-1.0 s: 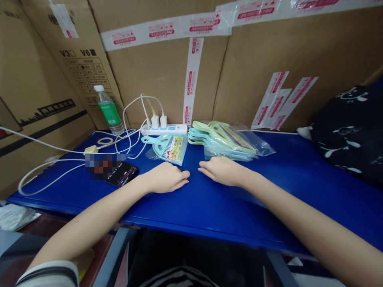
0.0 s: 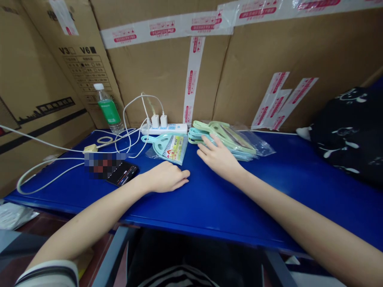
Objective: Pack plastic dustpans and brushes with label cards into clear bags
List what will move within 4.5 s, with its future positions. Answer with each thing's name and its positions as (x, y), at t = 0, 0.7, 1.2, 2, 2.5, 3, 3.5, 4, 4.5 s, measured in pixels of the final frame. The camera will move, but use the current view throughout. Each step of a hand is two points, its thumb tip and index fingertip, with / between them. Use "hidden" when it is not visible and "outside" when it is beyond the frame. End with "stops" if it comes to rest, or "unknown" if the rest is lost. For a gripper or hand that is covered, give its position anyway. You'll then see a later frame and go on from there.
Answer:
stack of bagged dustpan sets: (230, 144) (237, 143) (245, 142) (255, 142) (257, 143) (257, 143) (258, 142) (258, 142) (253, 144)
light blue dustpan: (168, 147) (168, 147) (168, 147) (168, 147) (169, 145) (168, 147) (170, 149) (172, 151) (176, 155)
light blue hand brush: (165, 146) (165, 146) (165, 146) (165, 146) (166, 143) (166, 145) (168, 148) (171, 150) (175, 154)
yellow label card: (175, 147) (175, 147) (175, 147) (175, 147) (177, 145) (177, 147) (179, 149) (182, 151) (185, 156)
clear plastic bag: (163, 153) (163, 153) (163, 153) (163, 153) (178, 157) (181, 157) (184, 158) (186, 161) (189, 165)
light green dustpan: (224, 132) (235, 131) (242, 131) (254, 131) (255, 132) (256, 131) (255, 131) (256, 131) (253, 133)
left hand: (186, 181)/(178, 181) (186, 181)/(178, 181) (186, 180)/(179, 181) (185, 181)/(179, 181) (168, 162)/(173, 158) (169, 162)/(174, 163) (179, 169)/(176, 170) (177, 169)/(178, 173) (182, 172)/(184, 176)
right hand: (199, 153)/(198, 154) (212, 146)/(208, 149) (217, 145)/(212, 148) (232, 142)/(225, 146) (227, 143)/(224, 146) (226, 140)/(224, 143) (226, 140)/(224, 143) (227, 140)/(224, 142) (215, 145)/(210, 146)

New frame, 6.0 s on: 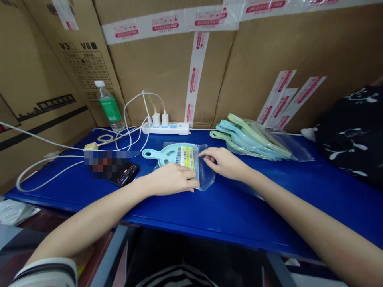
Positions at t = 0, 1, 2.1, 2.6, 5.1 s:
light blue dustpan: (177, 158) (179, 164) (181, 166) (181, 166) (203, 169)
light blue hand brush: (177, 156) (178, 162) (180, 165) (179, 165) (200, 168)
yellow label card: (188, 158) (192, 165) (205, 144) (171, 140) (177, 141)
clear plastic bag: (200, 171) (208, 181) (210, 181) (211, 185) hidden
left hand: (193, 189)/(187, 186) (203, 202)/(195, 197) (204, 206)/(197, 202) (206, 213)/(195, 203) unknown
right hand: (206, 159)/(196, 160) (197, 163)/(192, 161) (204, 139)/(196, 130) (173, 137)/(168, 135) (213, 160)/(209, 155)

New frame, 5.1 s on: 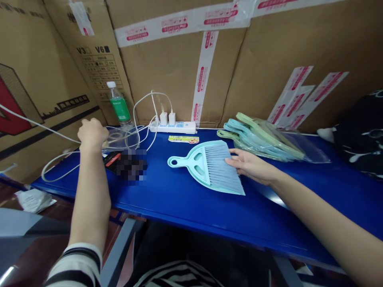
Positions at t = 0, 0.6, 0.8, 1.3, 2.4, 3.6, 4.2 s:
light blue dustpan: (209, 167) (213, 166) (212, 167) (211, 160) (208, 150) (219, 131) (223, 129)
light blue hand brush: (206, 166) (209, 166) (210, 166) (210, 164) (228, 166) (226, 170) (226, 170)
right hand: (219, 159)/(216, 153) (228, 159)/(223, 149) (221, 160)/(211, 160) (202, 181)/(211, 182) (210, 174)/(222, 181) (210, 193)/(218, 187) (212, 185)/(211, 180)

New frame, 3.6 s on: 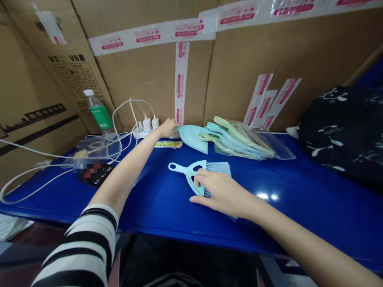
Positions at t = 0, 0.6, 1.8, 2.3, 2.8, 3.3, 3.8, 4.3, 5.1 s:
light blue hand brush: (202, 175) (202, 175) (228, 180) (230, 186) stops
light green dustpan: (243, 134) (243, 134) (238, 132) (234, 135) (229, 139) (191, 162) (184, 167) (186, 171) (182, 181)
green brush with grey bristles: hidden hidden (239, 131) (236, 133) (228, 136) (188, 160) (182, 164) (184, 168) (176, 177)
yellow label card: hidden hidden hidden hidden (241, 137) (202, 161) (190, 167) (197, 171) (185, 147)
clear plastic bag: hidden hidden (248, 136) (239, 140) (232, 149) (189, 178) (182, 184) (183, 187) (189, 193)
left hand: (175, 132)/(182, 130) (175, 134)/(181, 131) (202, 177)/(203, 171) (220, 128)/(225, 122) (203, 135)/(204, 128) (162, 161)/(166, 150) (157, 166)/(161, 156) (157, 168)/(161, 160) (148, 173)/(157, 169)
right hand: (191, 199)/(199, 192) (192, 191)/(192, 186) (232, 143)/(235, 138) (237, 137)/(233, 142) unknown

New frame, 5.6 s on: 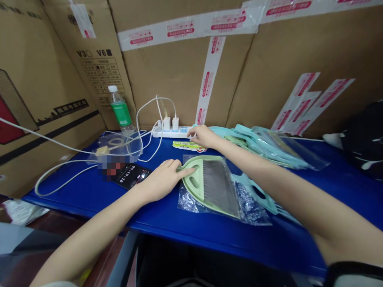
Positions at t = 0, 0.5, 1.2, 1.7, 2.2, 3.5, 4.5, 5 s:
light green dustpan: (208, 187) (208, 177) (223, 176) (227, 169) (225, 173) (229, 162) (225, 135) (227, 138)
green brush with grey bristles: (203, 180) (204, 173) (218, 169) (220, 164) (218, 169) (239, 178) (271, 173) (269, 178)
clear plastic bag: (220, 199) (212, 190) (208, 185) (113, 128) hidden (120, 143) stops
left hand: (177, 175)/(195, 169) (178, 167)/(190, 165) (188, 174)/(205, 172) (91, 150)/(102, 131) unknown
right hand: (191, 142)/(186, 142) (229, 166)/(223, 156) (238, 167)/(224, 154) (241, 162)/(230, 150) (236, 168)/(225, 151) (224, 195)/(237, 201) (253, 185)/(265, 192) (254, 187)/(269, 194)

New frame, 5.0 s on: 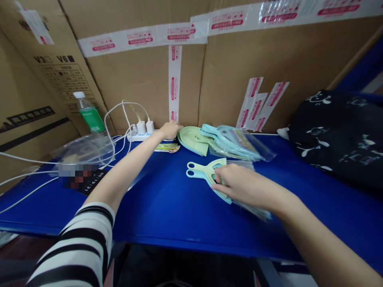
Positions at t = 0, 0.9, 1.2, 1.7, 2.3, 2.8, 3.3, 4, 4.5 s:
light blue hand brush: (219, 190) (219, 190) (219, 190) hidden hidden hidden hidden (216, 191) (233, 198)
green brush with grey bristles: (219, 174) (223, 186) (223, 186) (223, 186) (223, 186) (223, 186) (223, 186) (217, 187) (235, 191)
bagged blue dustpan and brush: (232, 139) (234, 139) (224, 142) (179, 174) (173, 177) (175, 187) (168, 190) (156, 190) (162, 189)
yellow label card: hidden (243, 139) (235, 140) (187, 166) (184, 170) (203, 174) (170, 148) (165, 147) (165, 147)
left hand: (175, 131)/(182, 132) (210, 132)/(220, 128) (191, 136)/(207, 129) (149, 170)/(160, 159) (145, 175)/(155, 167) (142, 178)/(157, 172) (133, 183)/(153, 179) (124, 182)/(143, 179) (134, 179)/(148, 178)
right hand: (212, 183)/(223, 188) (257, 148)/(250, 149) (240, 141)/(237, 146) (199, 170)/(189, 163) (191, 168)/(186, 160) (203, 166)/(193, 154) (172, 143)/(164, 136) (189, 175)/(182, 164) (207, 175)/(196, 171)

